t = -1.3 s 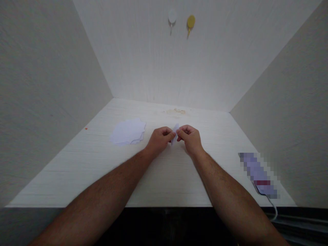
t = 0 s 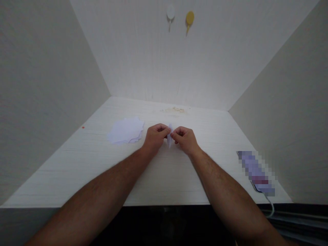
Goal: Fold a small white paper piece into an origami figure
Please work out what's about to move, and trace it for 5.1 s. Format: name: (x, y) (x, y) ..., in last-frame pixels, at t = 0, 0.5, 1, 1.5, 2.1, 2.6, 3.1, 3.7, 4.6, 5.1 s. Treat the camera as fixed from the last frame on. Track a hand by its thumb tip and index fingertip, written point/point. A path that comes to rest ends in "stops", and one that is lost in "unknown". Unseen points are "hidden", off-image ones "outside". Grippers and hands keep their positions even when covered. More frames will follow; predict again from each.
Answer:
small folded white paper: (170, 135) (170, 134) (169, 135) (175, 128) (173, 132) (174, 132) (173, 133) (174, 132) (173, 136) (173, 137)
right hand: (171, 133)/(173, 137) (172, 132)/(173, 134) (172, 136)/(170, 133) (175, 129)/(178, 130) (174, 132)/(177, 134) stops

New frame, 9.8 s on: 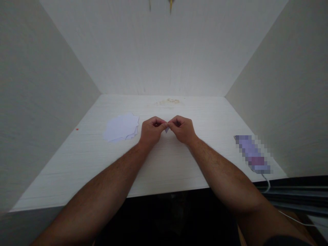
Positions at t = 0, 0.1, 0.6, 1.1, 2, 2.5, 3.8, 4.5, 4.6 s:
small folded white paper: (167, 128) (167, 128) (167, 128) (167, 128) (167, 126) (164, 120) (168, 121) stops
left hand: (169, 124)/(165, 125) (169, 124)/(165, 125) (169, 123)/(166, 124) (170, 123)/(167, 124) (168, 124)/(167, 121) (165, 121)/(161, 116) (167, 121)/(167, 118) (169, 123)/(167, 120) (169, 123)/(166, 121)
right hand: (168, 123)/(170, 126) (168, 123)/(170, 126) (168, 123)/(170, 126) (169, 123)/(171, 126) (168, 122)/(170, 124) (166, 125)/(169, 120) stops

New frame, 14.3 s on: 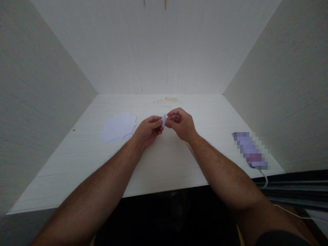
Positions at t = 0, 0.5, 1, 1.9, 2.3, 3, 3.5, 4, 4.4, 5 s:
right hand: (164, 123)/(169, 116) (164, 123)/(167, 117) (168, 122)/(166, 115) (165, 122)/(168, 118) (166, 122)/(169, 120) stops

